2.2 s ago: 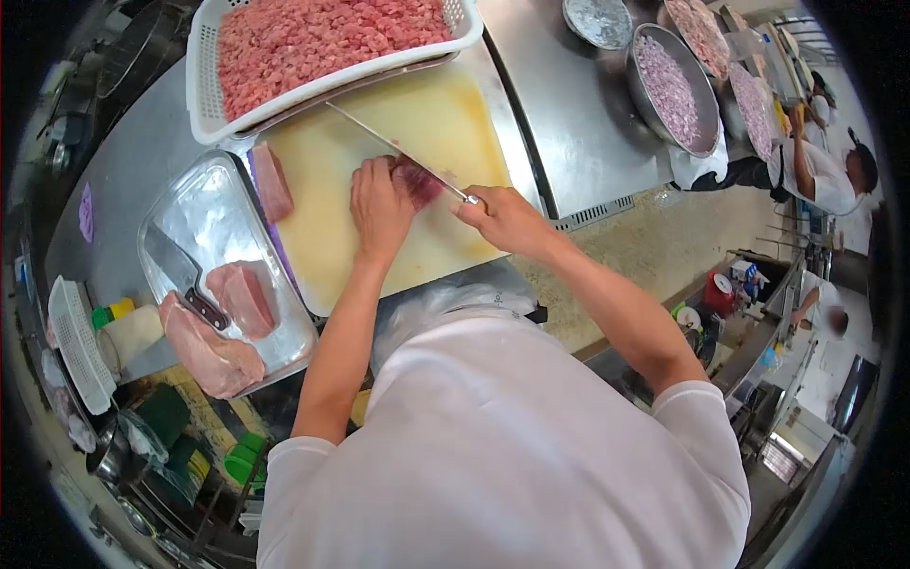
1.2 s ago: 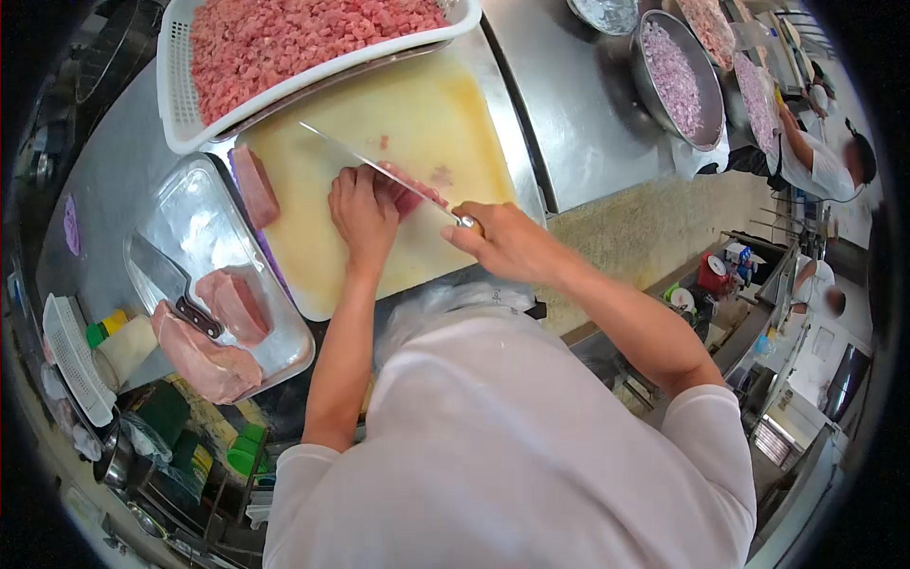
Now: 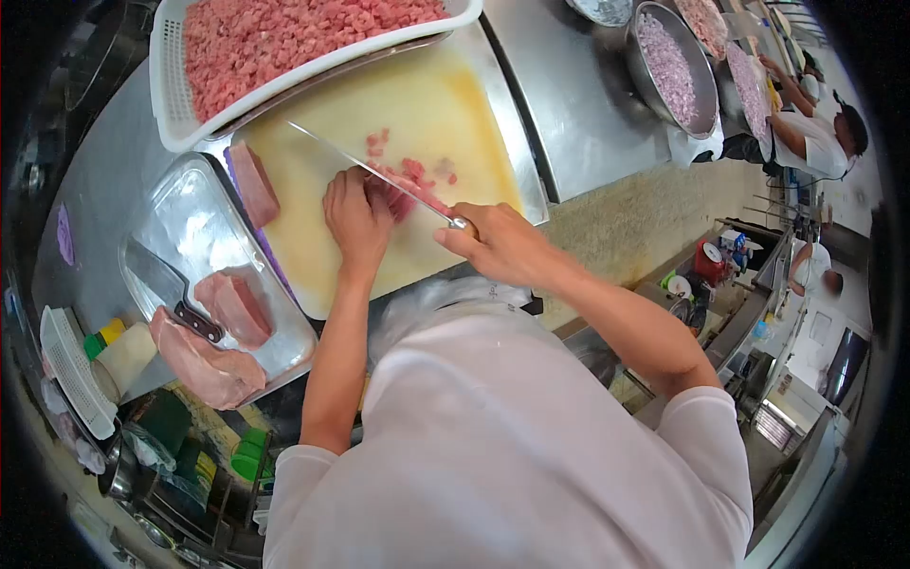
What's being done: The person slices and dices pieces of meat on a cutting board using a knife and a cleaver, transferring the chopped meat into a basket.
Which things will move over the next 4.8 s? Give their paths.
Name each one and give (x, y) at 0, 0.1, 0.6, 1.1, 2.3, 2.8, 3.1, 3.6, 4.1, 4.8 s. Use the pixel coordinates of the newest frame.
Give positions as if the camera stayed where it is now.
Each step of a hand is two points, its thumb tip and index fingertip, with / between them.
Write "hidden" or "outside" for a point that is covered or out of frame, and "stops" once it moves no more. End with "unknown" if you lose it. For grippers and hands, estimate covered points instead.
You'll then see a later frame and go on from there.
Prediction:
cleaver with wooden handle: (384, 178) (389, 180) (364, 168) (355, 173) (338, 187) (340, 194) (377, 209) (359, 219) (372, 207) (351, 206)
left hand: (372, 192)/(370, 179) (373, 186)/(372, 174) (371, 195)/(368, 186) (365, 206)/(363, 194) (367, 225)/(366, 217) (377, 247)/(371, 235) (386, 244)/(378, 229) (378, 256)/(375, 235) (388, 239)/(382, 224) (377, 250)/(376, 232)
right hand: (442, 239)/(458, 232) (426, 227)/(442, 221) (413, 229)/(429, 220) (401, 231)/(422, 228) (385, 245)/(405, 245) (390, 249)/(401, 249) (432, 271)/(442, 265) (414, 277)/(425, 269) (431, 265)/(439, 255) (400, 262)/(416, 255)

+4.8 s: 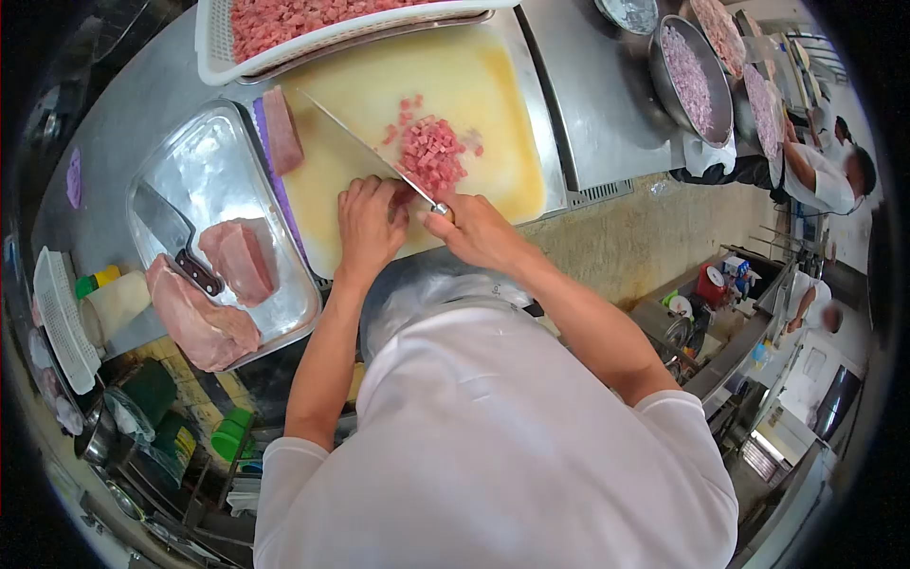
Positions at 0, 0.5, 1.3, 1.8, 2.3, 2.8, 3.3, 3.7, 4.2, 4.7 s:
cleaver with wooden handle: (380, 158) (375, 160) (374, 165) (382, 167) (475, 215) (534, 174) (441, 161) (409, 89) (504, 184) (496, 152)
bunch of cut raw meat: (427, 161) (429, 159) (428, 159) (432, 157) (433, 140) (444, 157) (430, 136) hidden hidden hidden
small slab of raw meat: (282, 131) (282, 131) (282, 131) (282, 131) (282, 131) (282, 131) (282, 131) (284, 133) (288, 135) (301, 148)
left hand: (398, 209)/(400, 191) (394, 212)/(396, 197) (385, 217)/(389, 205) (355, 197)/(343, 191) (400, 119)/(385, 84) (453, 207)/(446, 137) (455, 145)/(412, 104) outside (281, 82)/(255, 93) (295, 126)/(289, 118)
right hand: (423, 217)/(438, 216) (424, 220)/(427, 212) (415, 231)/(421, 229) (451, 246)/(460, 229) (548, 274)/(548, 253) (563, 236)/(546, 237) (465, 229)/(456, 241) (457, 212)/(455, 214) (517, 262)/(520, 263) (515, 225)/(507, 215)

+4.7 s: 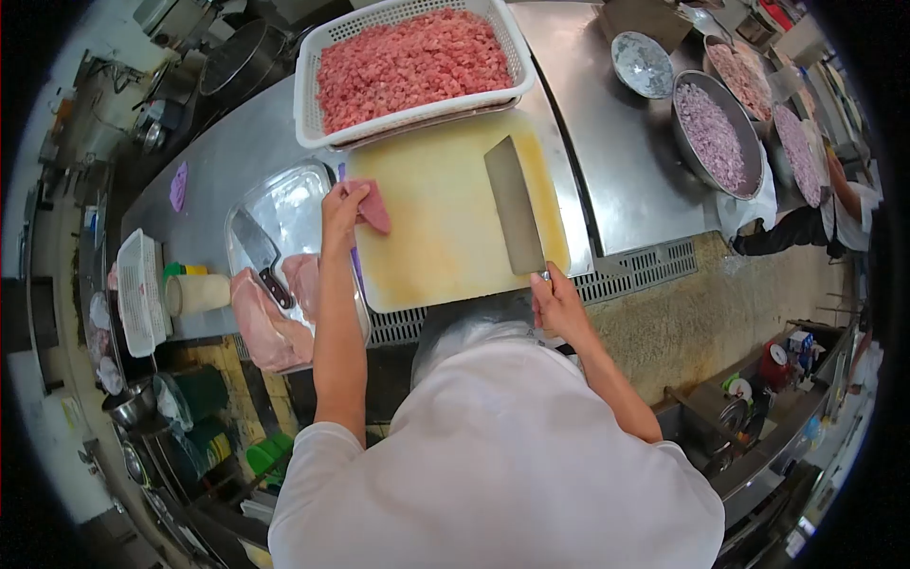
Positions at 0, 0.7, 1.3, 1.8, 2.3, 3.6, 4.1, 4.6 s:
cleaver with wooden handle: (518, 218) (500, 219) (470, 226) (449, 211) (440, 217) (413, 193) (411, 192) (436, 221)
small slab of raw meat: (371, 206) (447, 221) (446, 223) (448, 224) (449, 214) (441, 205) stops
left hand: (366, 188)/(363, 182) (441, 246)/(442, 229) (434, 224)/(431, 207) (437, 221)/(434, 211) (437, 225)/(433, 213) (425, 222)/(426, 216) stops
right hand: (529, 280)/(528, 274) (530, 272)/(529, 267) (516, 273)/(525, 268) (484, 253)/(501, 254) (482, 267)/(501, 265) (441, 245)/(459, 242) (440, 238)/(458, 239) (461, 271)/(483, 273)

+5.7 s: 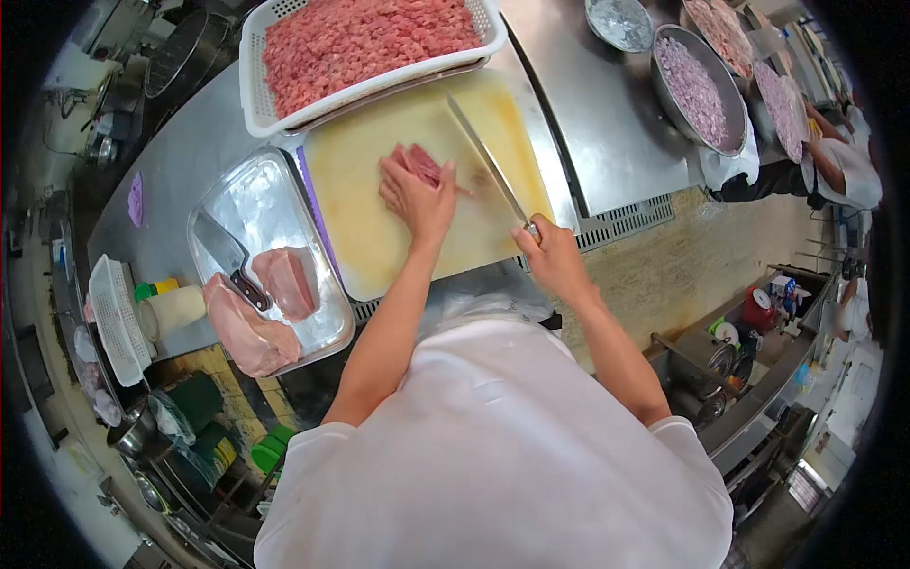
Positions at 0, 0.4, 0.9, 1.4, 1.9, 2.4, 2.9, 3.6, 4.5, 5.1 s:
cleaver with wooden handle: (491, 168) (512, 156) (476, 182) (423, 168) (415, 160) (425, 171) (427, 180) (407, 169) (395, 171) (422, 193)
small slab of raw meat: (419, 168) (436, 168) (433, 201) (436, 194) stops
left hand: (447, 168)/(389, 154) (434, 184)/(430, 131) (425, 210)/(413, 182) (421, 194)/(420, 176) (424, 197)/(418, 185) (424, 196)/(419, 181) (414, 195)/(410, 185) (414, 200)/(409, 187) stops
right hand: (514, 231)/(528, 239) (525, 218)/(532, 224) (512, 240)/(517, 249) (460, 217)/(472, 219) (447, 209)/(463, 211) (457, 230)/(476, 248) (464, 233)/(483, 241) (437, 222)/(455, 226) (428, 212)/(442, 218) (450, 244)/(469, 257)

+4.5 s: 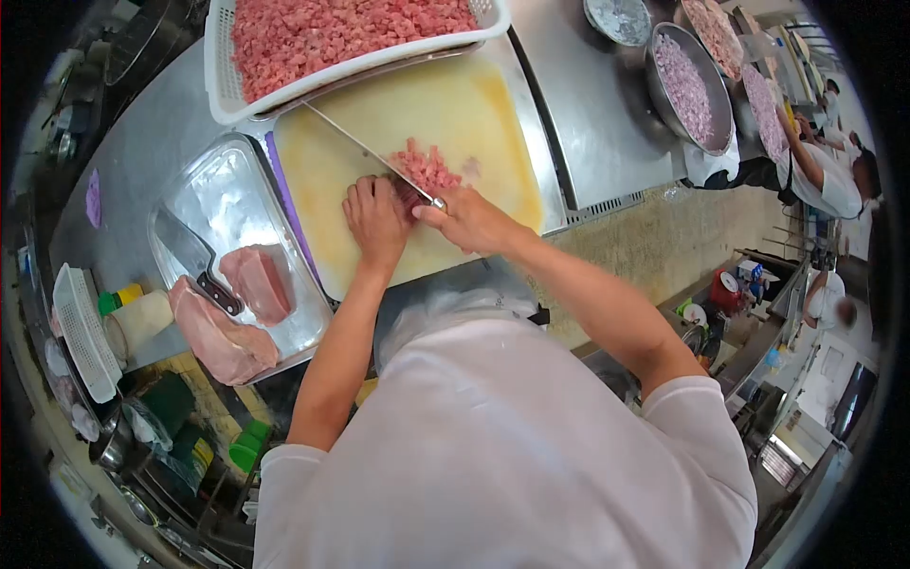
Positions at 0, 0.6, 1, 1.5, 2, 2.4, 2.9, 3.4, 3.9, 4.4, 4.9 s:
cleaver with wooden handle: (381, 162) (413, 188) (402, 160) (380, 171) (382, 175) (426, 179) (384, 168) (374, 162) (384, 170) (369, 175) (363, 181)
left hand: (391, 189)/(386, 178) (392, 195)/(388, 180) (388, 189)/(382, 182) (384, 195)/(380, 188) (390, 197)/(378, 186) (407, 204)/(370, 172) (380, 182)/(374, 173) (395, 185)/(376, 175) (378, 185)/(370, 174) (367, 192)/(365, 182) (364, 200)/(360, 189)
right hand: (419, 208)/(431, 212) (447, 245)/(464, 257) (444, 214)/(462, 218) (425, 213)/(447, 225) (427, 222)/(436, 211) (475, 238)/(477, 242) (425, 224)/(438, 224) (414, 221)/(432, 237) (426, 225)/(443, 236) (409, 223)/(424, 225) (405, 231)/(424, 237)

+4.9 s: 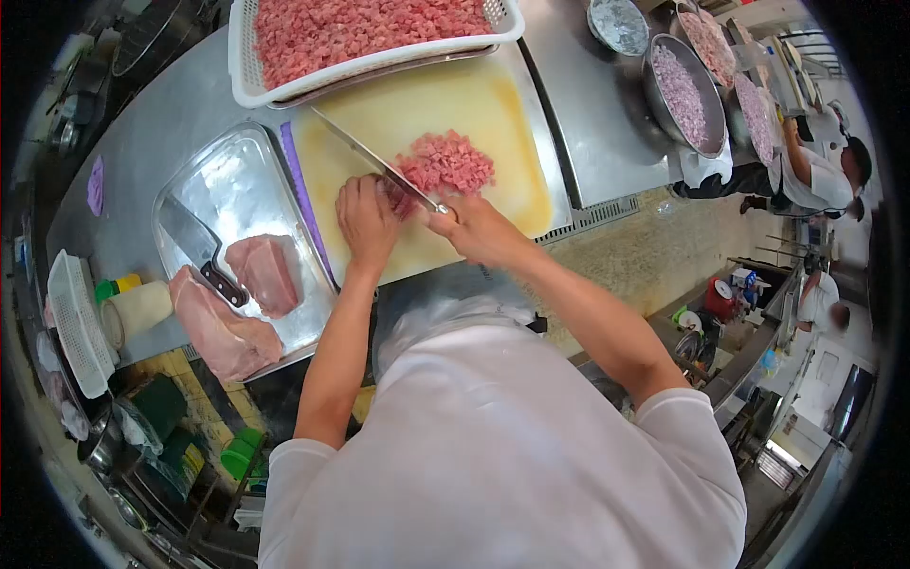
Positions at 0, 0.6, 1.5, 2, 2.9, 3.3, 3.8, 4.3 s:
cleaver with wooden handle: (385, 166) (392, 184) (363, 169) (357, 180) (390, 212) (478, 224) (498, 184) (470, 171)
small slab of raw meat: (439, 168) (437, 170) (435, 171) (434, 172) (443, 175) (456, 162) (467, 172) (462, 158)
left hand: (381, 190)/(378, 179) (378, 199)/(375, 190) (376, 205)/(374, 198) (373, 218)/(371, 207) (341, 210)/(327, 205) (387, 152)/(369, 119) (485, 199)/(452, 148) (489, 175)/(461, 136)
right hand: (426, 215)/(442, 225) (434, 241)/(455, 254) (400, 222)/(423, 239) (392, 223)/(406, 224) (460, 268)/(461, 256) (546, 279)/(548, 263) (522, 263)/(521, 232) (492, 239)/(484, 238)

